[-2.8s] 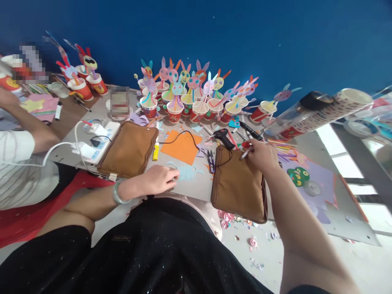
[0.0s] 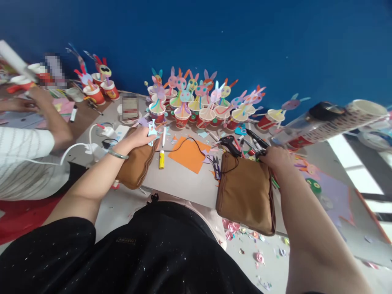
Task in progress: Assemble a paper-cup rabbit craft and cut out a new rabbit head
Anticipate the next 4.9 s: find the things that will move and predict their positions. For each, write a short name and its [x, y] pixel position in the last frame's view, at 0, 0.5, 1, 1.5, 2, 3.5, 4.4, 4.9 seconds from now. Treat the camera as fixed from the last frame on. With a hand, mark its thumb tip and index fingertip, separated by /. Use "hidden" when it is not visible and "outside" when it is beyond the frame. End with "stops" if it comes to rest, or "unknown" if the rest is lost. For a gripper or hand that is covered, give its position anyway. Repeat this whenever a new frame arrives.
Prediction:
light blue paper sheet: [152, 129] [168, 133] [201, 130] [204, 135] [207, 136] [206, 129] stops
black-handled scissors: [260, 153] [246, 145] [227, 135] [227, 139] [222, 143] [212, 143] stops
left hand: [155, 137]/[149, 138] [170, 140]/[162, 140] [209, 134]/[200, 135] [212, 139]/[206, 141] [213, 147]/[206, 148] [205, 135]/[201, 138] stops

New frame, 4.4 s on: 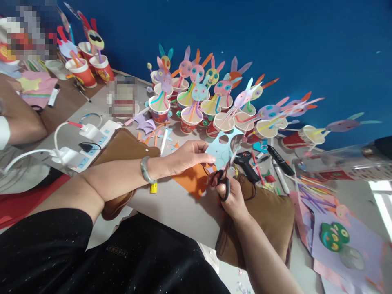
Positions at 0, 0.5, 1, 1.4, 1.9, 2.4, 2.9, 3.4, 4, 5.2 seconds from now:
light blue paper sheet: [222, 149] [222, 149] [221, 148] [220, 148] [219, 148] [218, 147] [216, 147] [214, 148] [208, 148] [223, 140]
black-handled scissors: [226, 171] [226, 171] [225, 171] [225, 171] [223, 171] [222, 171] [222, 171] [219, 171] [217, 172] [229, 171]
left hand: [219, 160]/[210, 159] [217, 158]/[209, 158] [218, 156]/[206, 156] [214, 154]/[206, 155] [215, 152]/[205, 153] [215, 151]/[204, 152] [215, 149]/[203, 150] [218, 146]/[208, 149] [221, 138]/[203, 147] [220, 166]/[213, 158]
right hand: [218, 184]/[213, 187] [218, 186]/[214, 188] [219, 186]/[215, 189] [219, 187]/[215, 190] [217, 186]/[215, 190] [216, 185]/[214, 189] [214, 183]/[214, 189] [210, 183]/[213, 189] [208, 183]/[211, 190] [225, 185]/[217, 191]

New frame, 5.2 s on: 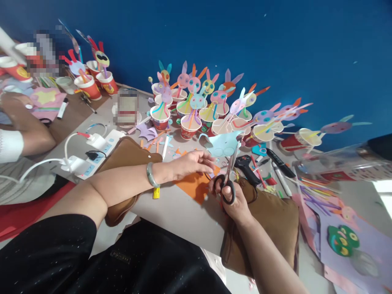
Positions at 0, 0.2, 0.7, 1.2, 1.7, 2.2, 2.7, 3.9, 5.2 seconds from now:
light blue paper sheet: [222, 145] [221, 147] [211, 146] [212, 152] [212, 152] [212, 151] [214, 150] [217, 150] [217, 151]
black-handled scissors: [228, 175] [225, 176] [217, 178] stops
left hand: [219, 170]/[213, 163] [226, 174]/[209, 176] [221, 155]/[211, 161] [221, 162]/[214, 162] [223, 162]/[213, 164] [222, 163]/[213, 163] [221, 161]/[212, 162] [216, 159]/[203, 162] [220, 162]/[203, 161]
right hand: [225, 188]/[218, 195] [220, 189]/[216, 194] [209, 189]/[211, 195] stops

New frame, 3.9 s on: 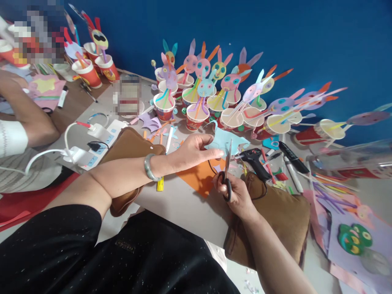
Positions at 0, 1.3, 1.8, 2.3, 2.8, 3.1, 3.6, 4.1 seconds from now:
light blue paper sheet: [227, 142] [228, 144] [228, 145] [229, 146] [230, 147] stops
left hand: [225, 152]/[211, 155] [231, 155]/[211, 154] [229, 156]/[211, 153] [232, 162]/[217, 158] [232, 162]/[218, 160] [231, 163]/[217, 159] [232, 159]/[211, 158] [232, 161]/[210, 159]

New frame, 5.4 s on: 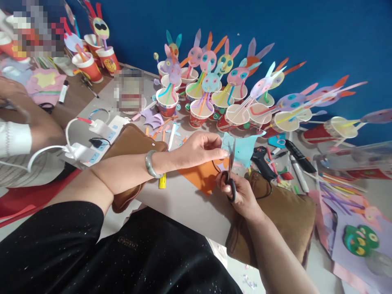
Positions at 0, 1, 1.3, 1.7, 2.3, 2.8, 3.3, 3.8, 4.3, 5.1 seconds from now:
light blue paper sheet: [240, 149] [243, 151] [243, 152] [243, 152] [242, 152] [242, 153] [241, 153] [241, 154] [242, 156] [239, 158]
left hand: [235, 154]/[210, 153] [234, 154]/[216, 155] [234, 153]/[215, 155] [236, 152]/[217, 153] [234, 154]/[218, 156] [231, 153]/[218, 155] [234, 155]/[219, 155] [232, 154]/[220, 155] [239, 146]/[220, 152] [233, 159]/[220, 160]

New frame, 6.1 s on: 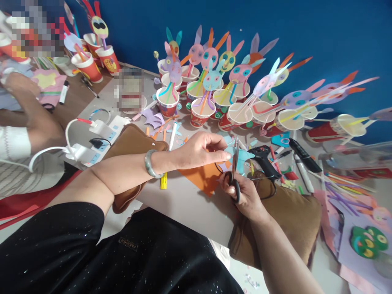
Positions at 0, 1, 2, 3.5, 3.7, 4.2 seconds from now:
black-handled scissors: [234, 172] [234, 174] [234, 175] [233, 173] [232, 173] [258, 184]
small light blue paper cutout: [229, 153] [230, 153] [229, 153] [227, 151] [228, 151] [224, 142]
left hand: [235, 158]/[221, 159] [234, 157]/[221, 158] [233, 157]/[220, 157] [225, 154]/[217, 153] [225, 154]/[217, 152] [226, 147]/[215, 147]
right hand: [226, 187]/[229, 191] [227, 187]/[228, 192] [226, 188]/[231, 193] [227, 189]/[229, 192] [227, 188]/[227, 191] [228, 180]/[239, 186]

